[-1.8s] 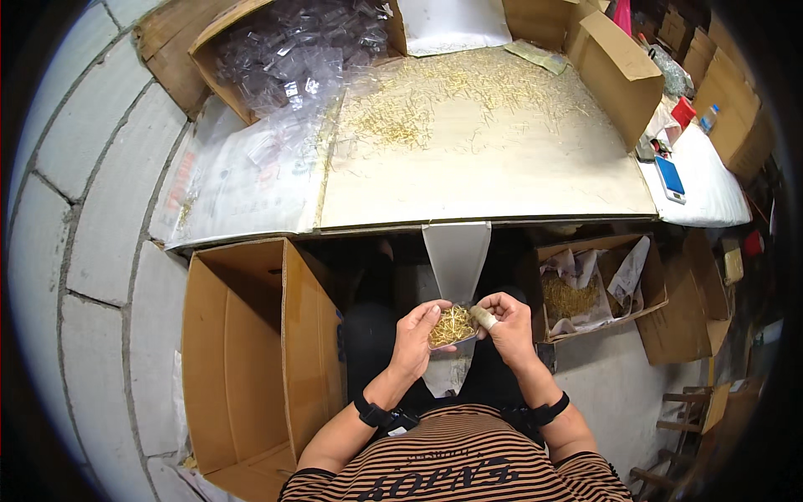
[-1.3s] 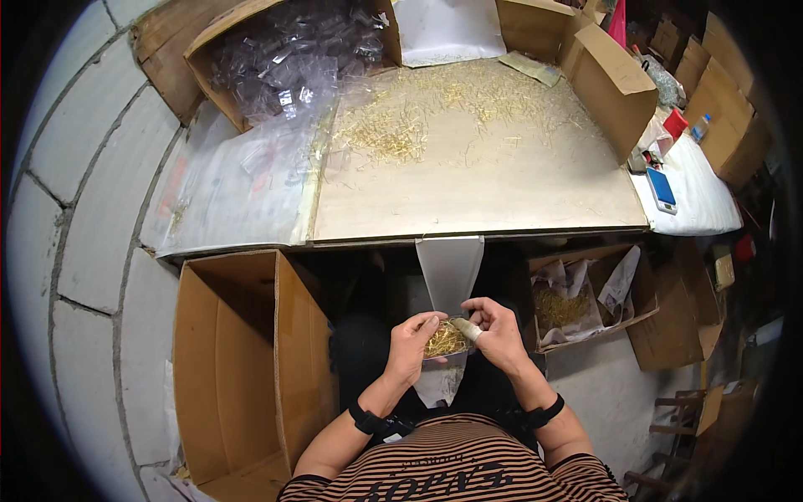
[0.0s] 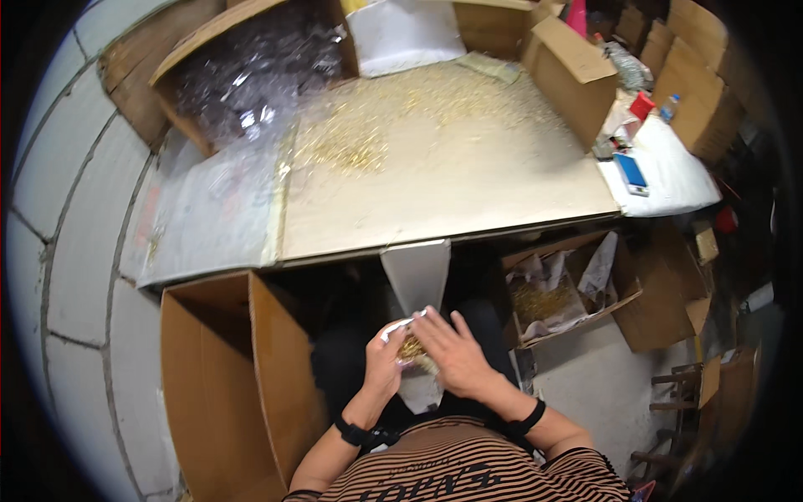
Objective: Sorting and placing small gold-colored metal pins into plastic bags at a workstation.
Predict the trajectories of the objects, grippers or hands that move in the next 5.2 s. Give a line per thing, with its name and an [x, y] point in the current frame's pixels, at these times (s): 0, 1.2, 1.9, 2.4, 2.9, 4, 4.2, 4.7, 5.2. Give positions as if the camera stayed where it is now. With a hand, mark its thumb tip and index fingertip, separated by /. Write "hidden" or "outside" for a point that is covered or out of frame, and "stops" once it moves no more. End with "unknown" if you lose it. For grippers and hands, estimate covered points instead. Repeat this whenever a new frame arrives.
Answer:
small clear plastic pin box: [412, 348] [414, 350] [429, 340] [421, 354] [429, 347] [433, 357] [437, 360] [425, 345] [379, 334]
left hand: [402, 328]/[409, 322] [402, 332]/[412, 336] [409, 321]/[430, 325] [410, 333]/[424, 335] [413, 328]/[425, 328] [410, 327]/[432, 335] [417, 331]/[439, 342] [398, 318]/[424, 326] [366, 312]/[381, 307]
right hand: [424, 361]/[417, 323] [369, 217]/[369, 191] [480, 320]/[464, 304] [441, 354]/[425, 333] [463, 334]/[458, 313] [440, 355]/[438, 324] [439, 341]/[433, 334] [467, 314]/[457, 305] [401, 352]/[390, 318]

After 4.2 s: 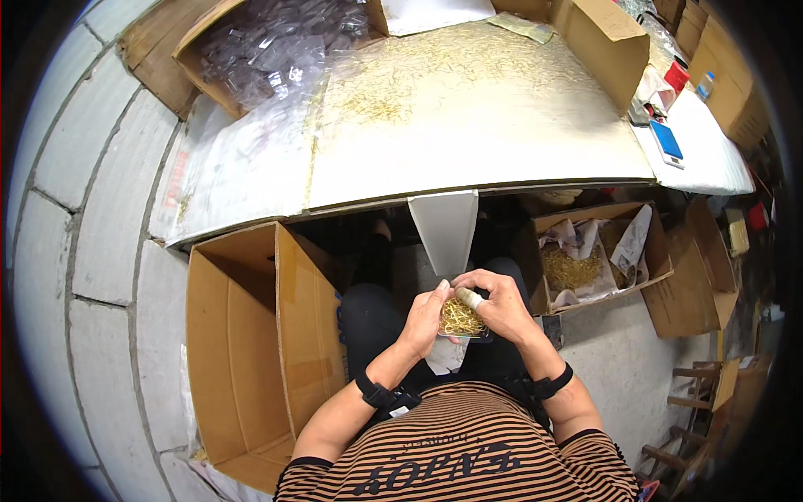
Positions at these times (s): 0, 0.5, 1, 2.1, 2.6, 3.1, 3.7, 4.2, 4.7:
small clear plastic pin box: [462, 315] [450, 297] [403, 282] [255, 275] [357, 329] hidden hidden hidden hidden
small clear plastic pin box: hidden hidden hidden hidden hidden hidden [294, 145] [330, 149] [402, 296]
left hand: [443, 282]/[465, 297] [423, 268]/[450, 277] [391, 259]/[407, 254] [236, 274]/[249, 269] [346, 323]/[345, 320] [351, 311]/[354, 308] [298, 152]/[295, 162] [317, 143]/[317, 140] [384, 281]/[398, 280]
right hand: [465, 294]/[459, 287] [494, 266]/[485, 256] [424, 301]/[414, 263] [459, 188]/[453, 155] [483, 195]/[494, 160] [480, 196]/[484, 166] [437, 134]/[420, 121] [450, 158]/[443, 138] [461, 164]/[458, 140]

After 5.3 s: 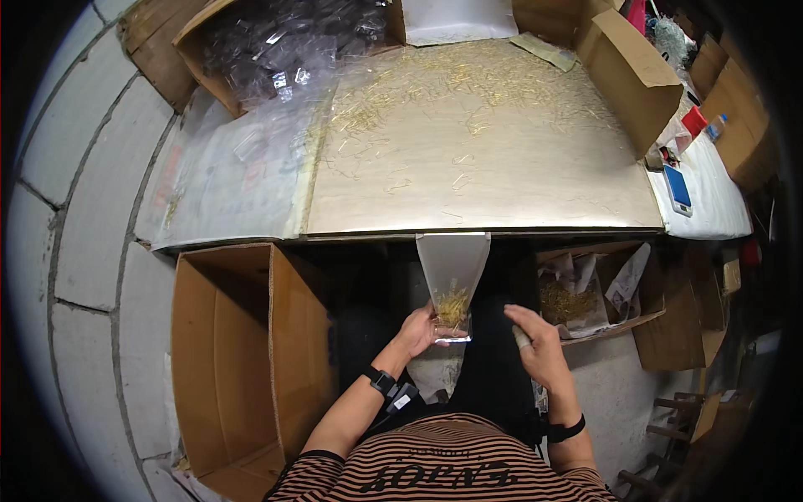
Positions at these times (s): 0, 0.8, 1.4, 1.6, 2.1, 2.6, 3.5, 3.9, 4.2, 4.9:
small clear plastic pin box: [450, 325] [436, 350] [438, 349] [433, 350] [402, 336] [401, 330] [451, 330] [448, 332] [441, 351] [441, 348]
left hand: [436, 300]/[458, 306] [429, 326]/[443, 327] [428, 323]/[444, 326] [425, 322]/[441, 322] [402, 334]/[405, 320] [402, 332]/[401, 316] [436, 306]/[452, 309] [433, 307]/[453, 316] [434, 330]/[445, 334] [423, 319]/[447, 324]
right hand: [521, 334]/[509, 313] [458, 354]/[448, 327] [452, 361]/[455, 326] [445, 370]/[438, 339] [386, 201]/[384, 173] [446, 155]/[436, 139] [435, 234]/[433, 204] [515, 339]/[501, 318] [487, 352]/[481, 333] [454, 352]/[449, 325]

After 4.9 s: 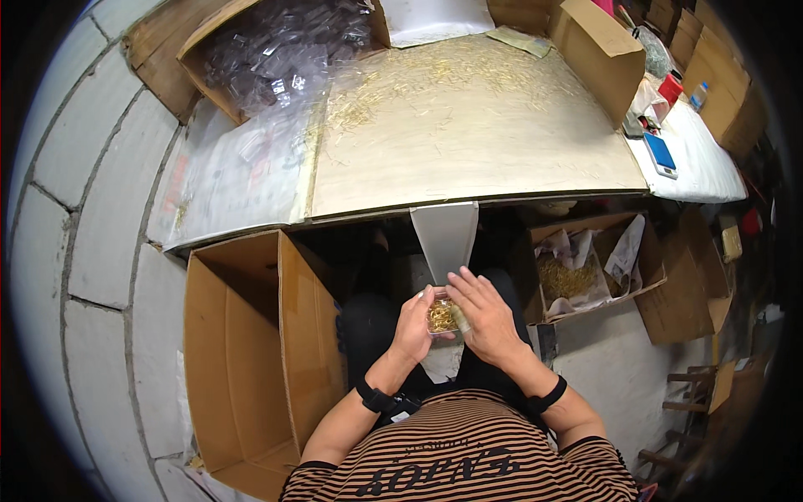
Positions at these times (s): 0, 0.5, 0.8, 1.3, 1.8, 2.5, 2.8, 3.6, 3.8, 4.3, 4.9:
left hand: [425, 288]/[449, 292] [427, 292]/[441, 291] [421, 289]/[436, 288] [434, 300]/[447, 284] [435, 288]/[451, 286] [427, 288]/[444, 288] [425, 282]/[445, 285] [433, 286]/[460, 298] [434, 286]/[461, 300] [421, 279]/[453, 285] [410, 272]/[465, 272]

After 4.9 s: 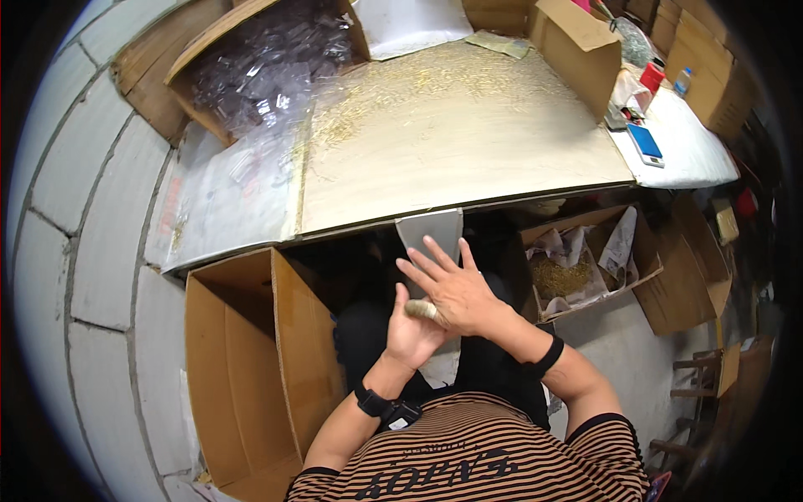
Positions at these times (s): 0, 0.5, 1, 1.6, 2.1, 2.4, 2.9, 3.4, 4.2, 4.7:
small clear plastic pin box: [437, 314] [444, 308] [452, 305] [442, 307] [346, 270] [235, 303] [323, 349] hidden hidden hidden
small clear plastic pin box: hidden hidden hidden hidden hidden hidden hidden hidden [319, 170] [366, 198]
left hand: [398, 282]/[453, 279] [409, 287]/[451, 277] [435, 316]/[448, 286] [420, 293]/[435, 284] [304, 256]/[338, 250] [213, 303]/[229, 295] [313, 347]/[314, 344] [313, 343]/[312, 341] [302, 169]/[296, 174] [349, 206]/[345, 192]
right hand: [409, 309]/[407, 261] [430, 267]/[430, 234] [492, 283]/[486, 270] [446, 328]/[442, 299] [465, 298]/[455, 283] [480, 268]/[460, 251] [478, 216]/[476, 198] [449, 228]/[446, 210] [413, 160]/[401, 145] [425, 170]/[427, 148]

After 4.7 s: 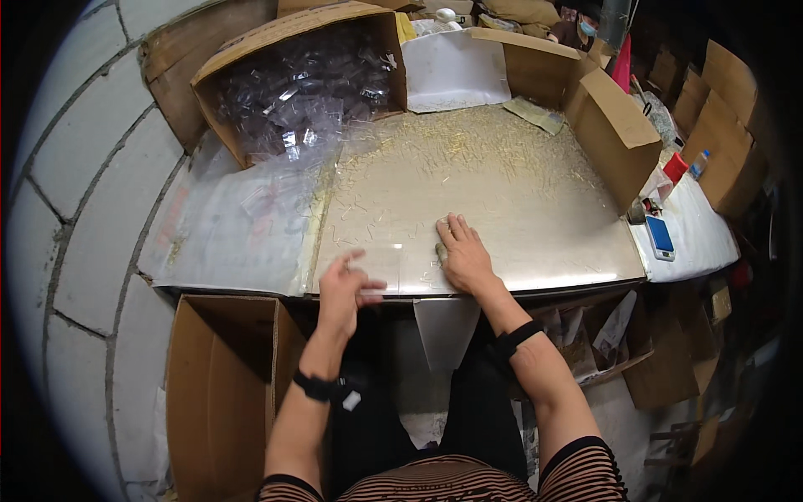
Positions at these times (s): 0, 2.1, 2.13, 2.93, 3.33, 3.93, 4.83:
small clear plastic pin box: [380, 270] [396, 379] [394, 377] [393, 381] [410, 393] [430, 390] [433, 401]
left hand: [362, 276]/[358, 258] [385, 365]/[394, 363] [384, 366]/[392, 363] [378, 367]/[391, 368] [396, 376]/[409, 380] [415, 372]/[430, 377] [418, 377]/[437, 385]
right hand: [443, 245]/[448, 220] [400, 371]/[383, 348] [389, 348]/[376, 325] [446, 242]/[443, 218] [477, 216]/[491, 198] [520, 256]/[539, 236] [490, 394]/[485, 379]

